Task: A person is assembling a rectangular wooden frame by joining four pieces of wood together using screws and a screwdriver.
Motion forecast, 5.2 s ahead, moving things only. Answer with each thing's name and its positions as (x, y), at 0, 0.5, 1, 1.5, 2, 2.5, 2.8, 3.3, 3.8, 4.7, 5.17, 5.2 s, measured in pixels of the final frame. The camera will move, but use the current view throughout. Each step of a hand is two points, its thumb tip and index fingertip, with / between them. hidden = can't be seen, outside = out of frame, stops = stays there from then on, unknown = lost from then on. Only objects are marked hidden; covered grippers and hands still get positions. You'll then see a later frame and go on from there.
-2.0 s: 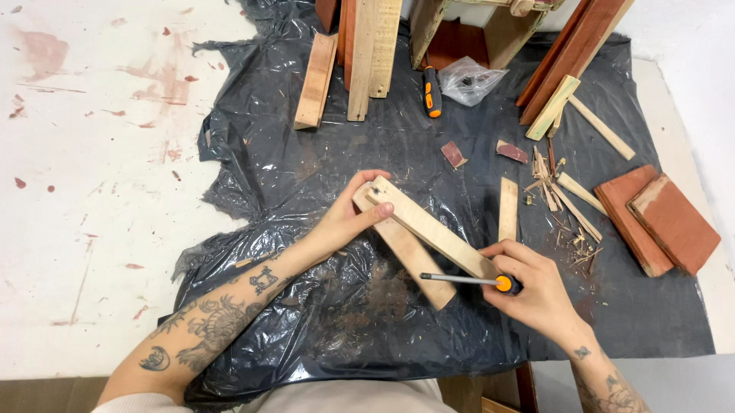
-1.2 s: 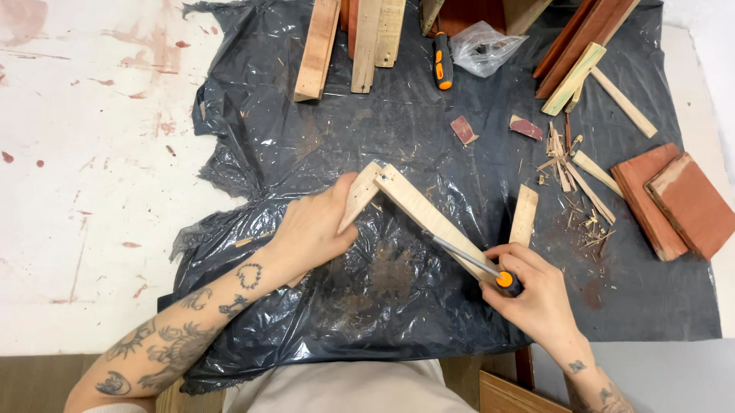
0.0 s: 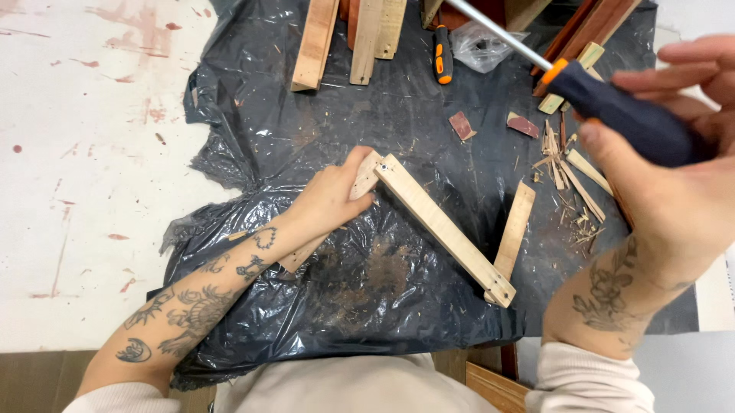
long screwdriver with black and orange handle: (568, 78) (528, 104) (480, 137) (444, 125) (456, 143) (466, 150) (464, 148) (467, 150) (472, 160) (439, 115) (437, 142) (435, 144)
three-piece wooden frame: (443, 228) (441, 225) (436, 223) (430, 222) (430, 221) (435, 225) (435, 226) (436, 228) (433, 227) (434, 230) (429, 232) (429, 233)
left hand: (369, 195)/(373, 157) (374, 193)/(372, 163) (376, 195)/(392, 154) (376, 206)/(388, 161) (373, 210)/(389, 165) (368, 211)/(386, 163) (365, 211)/(385, 164) (359, 210)/(382, 163) (360, 212)/(381, 165) (375, 208)/(382, 160) (366, 209)/(377, 167) (366, 209)/(377, 167)
right hand: (578, 118)/(654, 65) (529, 61)/(578, 27) (564, 132)/(508, 93) (441, 157)/(421, 139) (442, 199)/(449, 188) (435, 204)/(458, 188) (434, 198)/(453, 187) (435, 185)/(445, 182) (441, 167)/(452, 173) (430, 174)/(432, 171) (387, 174)/(422, 180) (385, 177)/(419, 184)

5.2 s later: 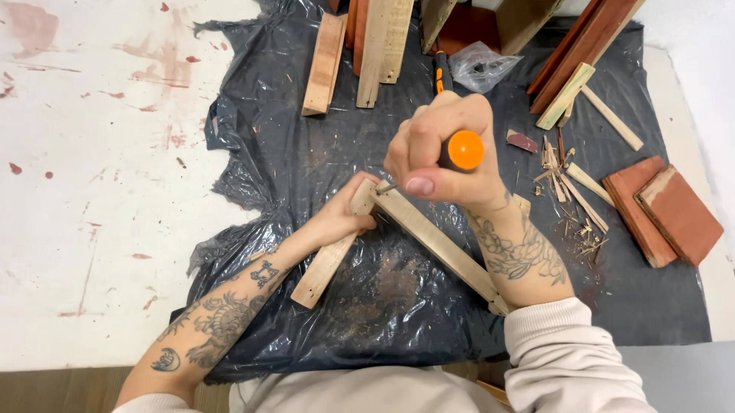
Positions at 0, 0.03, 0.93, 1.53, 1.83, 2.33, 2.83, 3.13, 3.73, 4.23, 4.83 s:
long screwdriver with black and orange handle: (446, 158) (444, 161) (431, 201) (430, 187) (431, 188) (413, 184) (433, 182) (437, 194) (636, 241) (707, 313) (502, 270)
three-piece wooden frame: (436, 244) (436, 245) (436, 247) (439, 246) (436, 243) (435, 243) (433, 238) (434, 243) (443, 240) (431, 226) (349, 213)
left hand: (375, 224)/(384, 184) (374, 224)/(384, 183) (372, 224)/(382, 186) (374, 221)/(379, 192) (369, 220)/(374, 190) (375, 220)/(376, 190) (368, 220)/(374, 188) (371, 217)/(377, 187) (378, 205)/(409, 200) (454, 307)/(469, 213) (317, 285)/(316, 175)
right hand: (402, 188)/(433, 193) (400, 191)/(430, 196) (392, 183)/(410, 204) (394, 223)/(439, 219) (454, 150)/(463, 184) (402, 252)/(434, 217) (454, 149)/(468, 180) (402, 223)/(444, 215) (710, 266)/(660, 205) (705, 322)/(674, 318) (479, 313)/(497, 301)

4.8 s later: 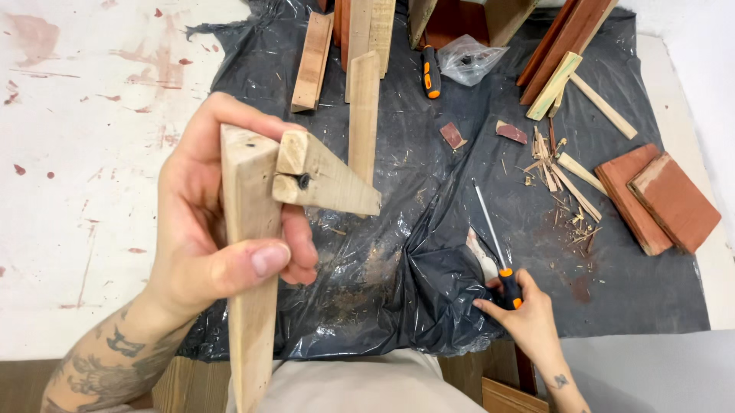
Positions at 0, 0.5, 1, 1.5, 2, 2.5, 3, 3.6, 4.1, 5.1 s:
long screwdriver with black and orange handle: (501, 259) (573, 311) (549, 332) (541, 325) (531, 323) (578, 292) (449, 231) (435, 225) stops
three-piece wooden frame: (322, 184) (330, 198) (332, 204) (342, 205) (366, 233) (391, 192) (375, 207) (383, 198) (403, 166) (420, 179)
left hand: (290, 247)/(291, 150) (322, 246)/(317, 166) (337, 248)/(331, 167) (354, 243)/(347, 172) (383, 278)/(387, 210) (421, 219)/(418, 152) (397, 234)/(404, 173) (410, 223)/(413, 162) (437, 184)/(437, 135) (440, 207)/(448, 160)
right hand: (478, 303)/(496, 290) (535, 345)/(551, 341) (525, 367)/(540, 361) (545, 342)/(551, 340) (548, 342)/(566, 324) (589, 311)/(610, 298) (465, 256)/(457, 223) (444, 242)/(435, 213) stops

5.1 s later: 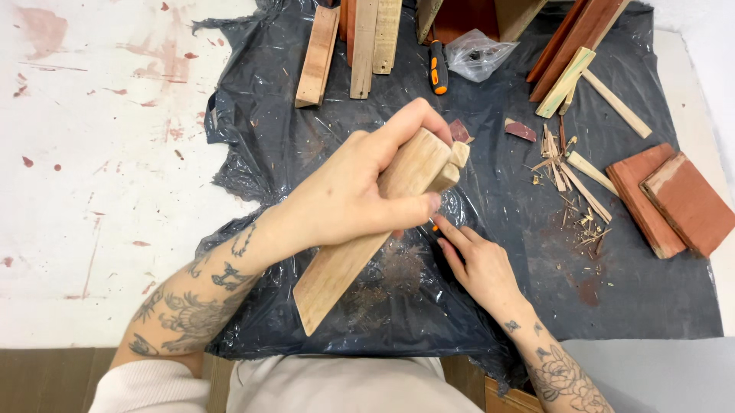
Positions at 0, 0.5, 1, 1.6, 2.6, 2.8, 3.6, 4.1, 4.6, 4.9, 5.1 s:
long screwdriver with black and orange handle: (435, 226) (435, 227) (435, 229) (444, 230) (572, 279) (573, 280) (607, 273) (595, 256) (622, 249) (612, 246) (626, 246)
three-piece wooden frame: (416, 174) (416, 177) (424, 183) (440, 183) (429, 180) (431, 178) (430, 177) (427, 171) (432, 158) (432, 154) (439, 153)
left hand: (435, 204)/(444, 155) (432, 206)/(435, 156) (435, 216)/(450, 149) (454, 220)/(464, 145) (446, 196)/(424, 155) (446, 195)/(422, 154) (442, 195)/(414, 152) (434, 177)/(408, 147) (436, 180)/(409, 136) (434, 172)/(407, 130) (438, 175)/(414, 132)
right hand: (442, 244)/(435, 214) (442, 243)/(435, 215) (442, 244)/(437, 220) (445, 245)/(441, 229) (594, 300)/(611, 267) (596, 303)/(613, 268) (625, 293)/(676, 282) (605, 295)/(651, 275) (624, 272)/(676, 260) (619, 276)/(652, 269) (631, 278)/(658, 263)

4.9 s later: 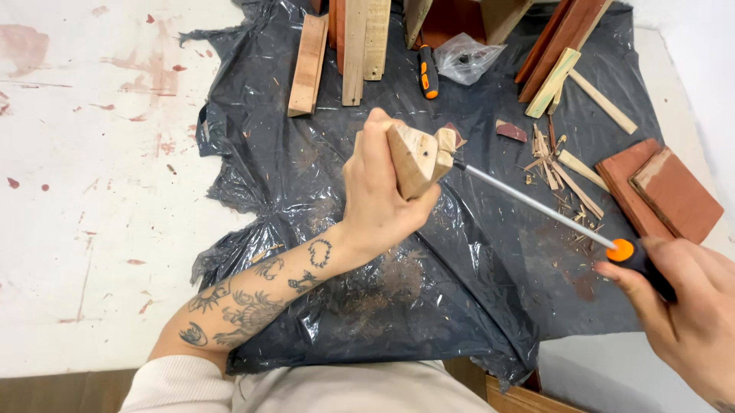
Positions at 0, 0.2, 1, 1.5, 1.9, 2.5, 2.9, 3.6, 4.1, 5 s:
long screwdriver with black and orange handle: (603, 241) (616, 240) (610, 278) (595, 292) (592, 297) (592, 291) (594, 282) (608, 269) (609, 252) (626, 233)
three-piece wooden frame: (425, 158) (432, 157) (428, 192) (429, 195) (419, 197) (421, 194) (420, 194) (428, 173) (433, 157) (432, 148)
left hand: (427, 176)/(399, 135) (432, 178)/(406, 137) (440, 197)/(444, 168) (442, 191)/(441, 173) (437, 179)/(429, 167) (429, 185)/(431, 166) (428, 186)/(429, 166) (429, 180)/(417, 146) (433, 166)/(422, 131) (430, 156)/(425, 124)
right hand: (612, 269)/(642, 262) (623, 272)/(648, 256) (636, 309)/(631, 282) (633, 306)/(586, 325) (616, 315)/(633, 355) (615, 327)/(603, 315) (610, 320)/(630, 294) (615, 298)/(670, 290) (630, 284)/(651, 287) (652, 270)/(696, 208)

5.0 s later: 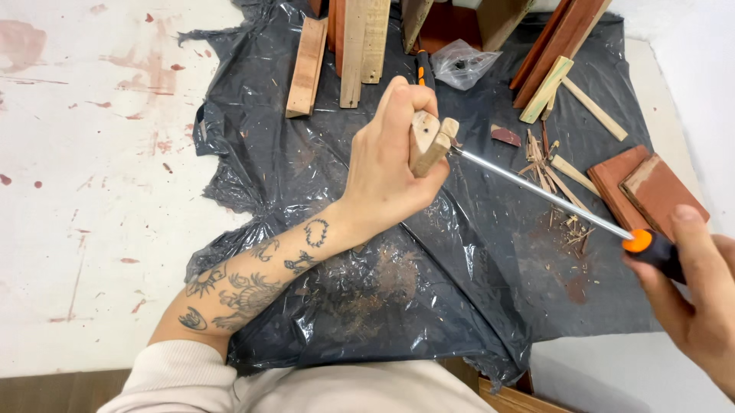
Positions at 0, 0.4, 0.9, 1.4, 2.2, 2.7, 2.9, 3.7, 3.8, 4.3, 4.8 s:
long screwdriver with black and orange handle: (618, 232) (615, 232) (609, 236) (576, 222) (620, 215) (520, 151) (512, 138) (486, 167) (471, 169) (445, 167) (448, 172)
three-piece wooden frame: (432, 147) (442, 138) (454, 136) (395, 162) (439, 160) (468, 188) (461, 167) (444, 194) (431, 205) (410, 198) (411, 201)
left hand: (430, 155)/(425, 123) (440, 144)/(437, 115) (456, 129)/(447, 114) (430, 155)/(400, 53) (466, 170)/(487, 134) (435, 199)/(465, 201) (378, 227)/(396, 191) (384, 184)/(376, 121) (362, 176)/(359, 104) (346, 139)/(359, 106) (325, 203)/(329, 160)
right hand: (642, 268)/(683, 208) (623, 265)/(694, 285) (621, 238)/(652, 300) (603, 255)/(607, 243) (566, 254)/(587, 271) (475, 179)/(497, 189) (459, 171)/(478, 174) (441, 208)/(457, 199) (431, 211)/(445, 200) (410, 206)/(422, 194) (413, 209)/(425, 199)

